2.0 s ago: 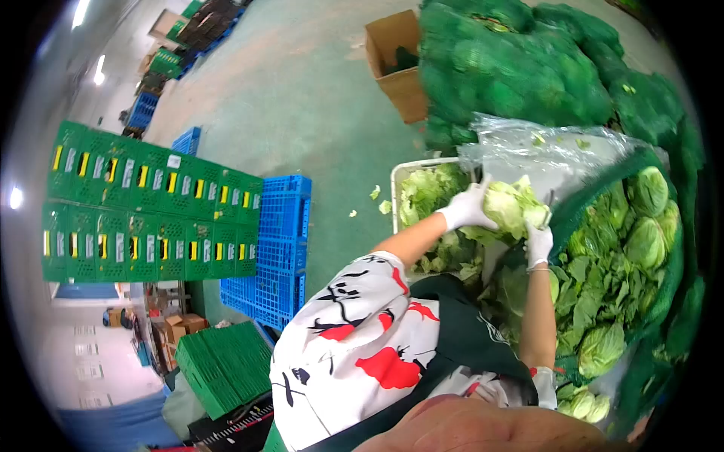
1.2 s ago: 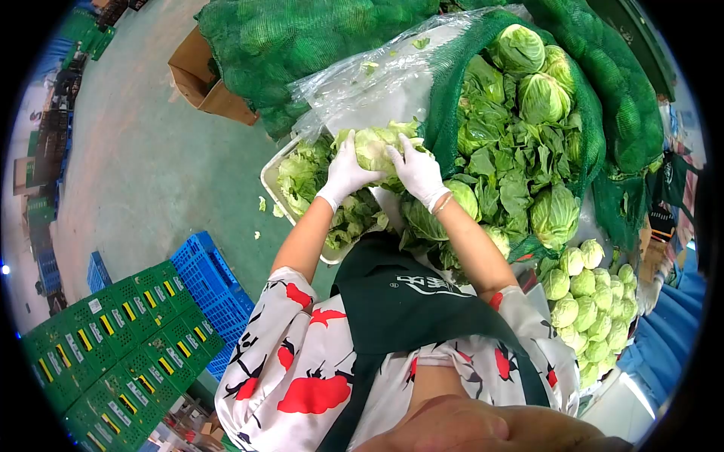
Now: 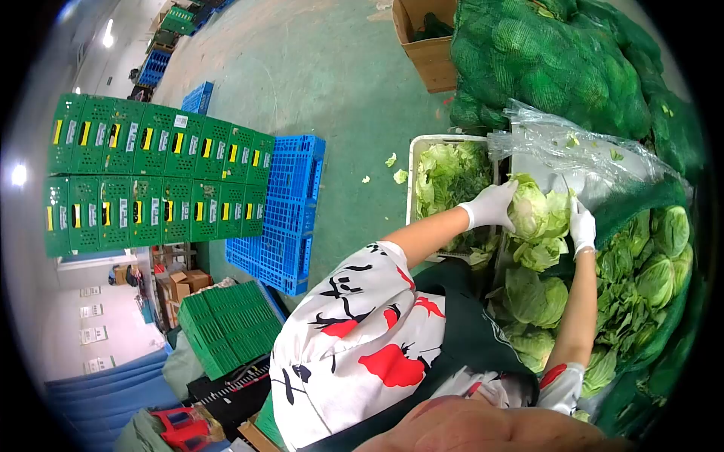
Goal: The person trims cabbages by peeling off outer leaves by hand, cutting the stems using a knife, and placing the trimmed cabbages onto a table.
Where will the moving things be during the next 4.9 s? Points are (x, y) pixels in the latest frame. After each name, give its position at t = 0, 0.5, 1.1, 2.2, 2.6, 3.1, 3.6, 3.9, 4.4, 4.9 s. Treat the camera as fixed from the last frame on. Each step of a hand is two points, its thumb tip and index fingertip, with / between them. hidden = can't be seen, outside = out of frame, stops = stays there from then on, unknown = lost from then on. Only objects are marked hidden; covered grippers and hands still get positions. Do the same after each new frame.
large pale green cabbage: (529, 208) (532, 211) (527, 204) (514, 194) (476, 174) (503, 195) (526, 226) (495, 207) (493, 206) (505, 228)
curved trimming knife: (569, 198) (559, 207) hidden hidden (554, 223) (556, 223) (567, 246) (585, 263) (535, 254) (517, 222)
left hand: (511, 233)/(515, 180) (517, 224)/(535, 184) (530, 228)/(524, 175) (504, 198)/(502, 171) (494, 209)/(501, 178) (522, 239)/(532, 201) (500, 198)/(523, 186) (475, 179)/(511, 191) (492, 235)/(505, 193) (508, 242)/(517, 195)
right hand: (570, 199)/(574, 197) (542, 223)/(548, 211) (544, 214)/(558, 222) (517, 221)/(546, 200) (532, 243)/(539, 239) (528, 240)/(538, 223) (538, 260)/(540, 250) (566, 259)/(567, 250) (527, 268)/(553, 244) (516, 262)/(545, 236)

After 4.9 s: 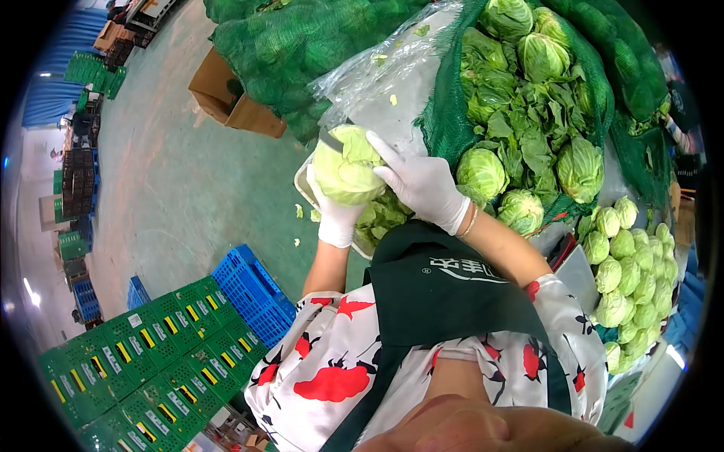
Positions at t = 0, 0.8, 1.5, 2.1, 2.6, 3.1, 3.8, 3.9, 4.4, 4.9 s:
large pale green cabbage: (348, 165) (372, 169) (589, 263) (632, 395) (629, 372) (628, 374) hidden hidden hidden hidden
curved trimming knife: (345, 151) (501, 244) (575, 301) hidden hidden hidden hidden hidden (571, 231) (466, 135)
leafy green cabbage: (520, 211) (520, 211) (520, 211) (520, 211) (520, 211) (520, 211) (520, 211) (524, 212) (543, 217) (405, 152)
left hand: (360, 170)/(343, 136) (322, 163)/(343, 143) (571, 225)/(569, 211) (584, 248)/(586, 231) (589, 264)/(595, 244) (577, 262)/(586, 239) (522, 211)/(515, 184) (522, 220)/(512, 185) (533, 235)/(535, 175) (410, 161)/(386, 139)
right hand: (381, 174)/(378, 134) (422, 169)/(414, 149) (597, 281)/(579, 289) (632, 403)/(628, 399) (632, 379)/(624, 377) (631, 385)/(627, 383) (608, 258)/(605, 249) (562, 227)/(560, 220) (557, 233)/(554, 219) (460, 151)/(458, 148)

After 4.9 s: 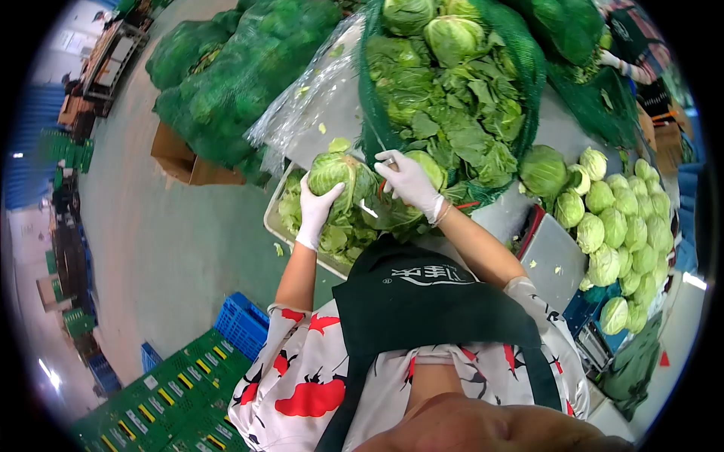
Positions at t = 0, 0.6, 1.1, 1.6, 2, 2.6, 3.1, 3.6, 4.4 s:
curved trimming knife: (381, 147) (362, 169) (357, 178) hidden hidden hidden hidden (341, 163) (348, 166)
leafy green cabbage: (336, 177) (335, 173) (335, 179) (336, 181) (339, 178) (327, 181) (309, 208) (303, 193) (334, 194)
left hand: (340, 186)/(316, 170) (349, 179)/(311, 165) (348, 193)/(310, 173) (333, 183)/(321, 179) (333, 179)/(310, 175) (331, 187)/(301, 173) (302, 205)/(312, 198) (321, 201)/(277, 182) (338, 199)/(314, 185)
right hand: (377, 165)/(379, 161) (363, 185)/(372, 182) (367, 190)/(379, 174) (366, 187)/(362, 160) (368, 190)/(371, 162) (362, 182)/(369, 160) (372, 182)/(381, 158) (349, 180)/(354, 175) (356, 170)/(360, 171)

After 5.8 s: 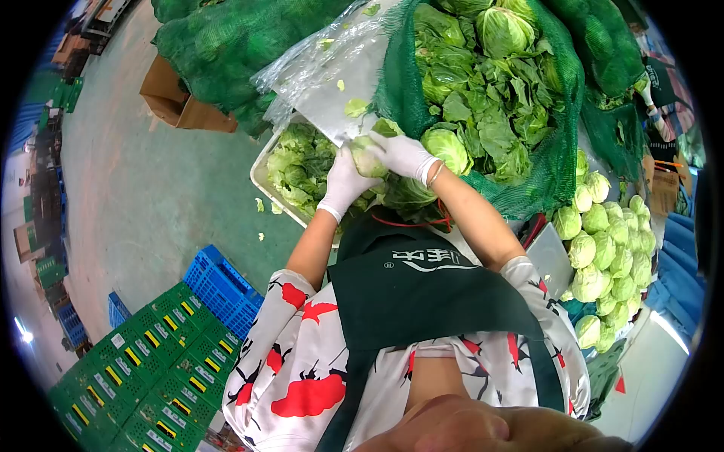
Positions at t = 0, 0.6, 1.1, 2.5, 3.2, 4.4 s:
curved trimming knife: hidden (369, 125) (358, 131) (424, 109) (368, 117) hidden
leafy green cabbage: (369, 157) (360, 153) (344, 159) (297, 164) (349, 142) (495, 166)
left hand: (378, 182)/(347, 144) (374, 175)/(347, 139) (349, 152)/(335, 144) (270, 158)/(305, 134) (359, 177)/(314, 126) (440, 157)/(453, 142)
right hand: (372, 146)/(372, 132) (365, 147)/(378, 136) (366, 156)/(374, 150) (404, 123)/(405, 115) (357, 166)/(380, 113) (508, 182)/(504, 153)

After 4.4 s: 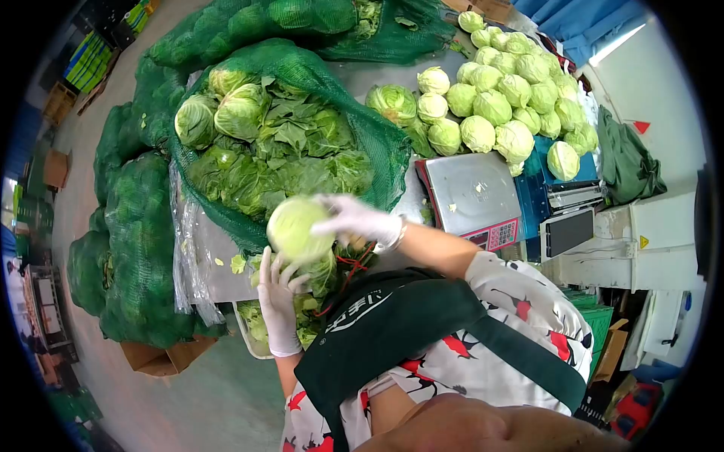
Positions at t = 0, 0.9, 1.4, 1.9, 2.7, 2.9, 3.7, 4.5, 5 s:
curved trimming knife: hidden hidden (329, 249) (332, 250) (319, 237) (316, 233) hidden (305, 210) (273, 262)
round green cabbage: (317, 269) (307, 243) (311, 270) (314, 265) (298, 282) (287, 288) (291, 267) (288, 270) (280, 266)
left hand: (257, 280)/(268, 249) (309, 232)/(278, 229) (303, 274)/(290, 275) (314, 265)/(290, 269) (293, 280)/(278, 288) (277, 295)/(277, 289) (288, 270)/(271, 264) (308, 280)/(258, 274) (301, 269)/(256, 275)
right hand: (312, 231)/(304, 205) (366, 181)/(363, 177) (337, 255)/(338, 248) (342, 258)/(346, 251) (323, 273)/(299, 256) (325, 253)/(316, 239) (290, 246)/(292, 234) (306, 215)/(309, 214) (283, 262)/(278, 240)

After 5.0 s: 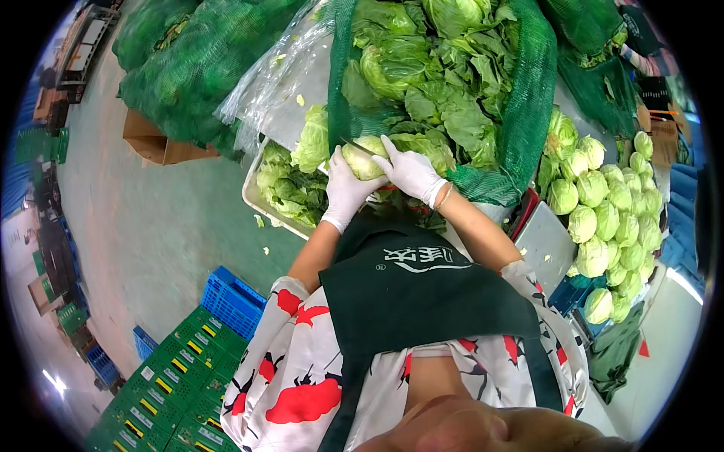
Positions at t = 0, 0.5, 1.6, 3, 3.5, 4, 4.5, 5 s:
curved trimming knife: (365, 150) (373, 140) hidden (395, 119) (373, 140) (366, 179) (430, 134) (372, 157)
round green cabbage: (365, 158) (371, 154) (357, 175) (374, 166) (357, 164) (341, 192) (342, 192) (369, 167)
left hand: (385, 180)/(335, 146) (390, 174)/(348, 138) (373, 191)/(332, 170) (387, 190)/(347, 154) (374, 184)/(337, 168) (319, 184)/(337, 185) (349, 206)/(325, 171) (386, 189)/(340, 146)
right hand: (377, 160)/(386, 136) (383, 149)/(391, 133) (421, 157)/(436, 150) (393, 124)/(396, 123) (365, 165)/(384, 140) (363, 199)/(363, 179) (418, 137)/(430, 128) (382, 170)/(390, 145)

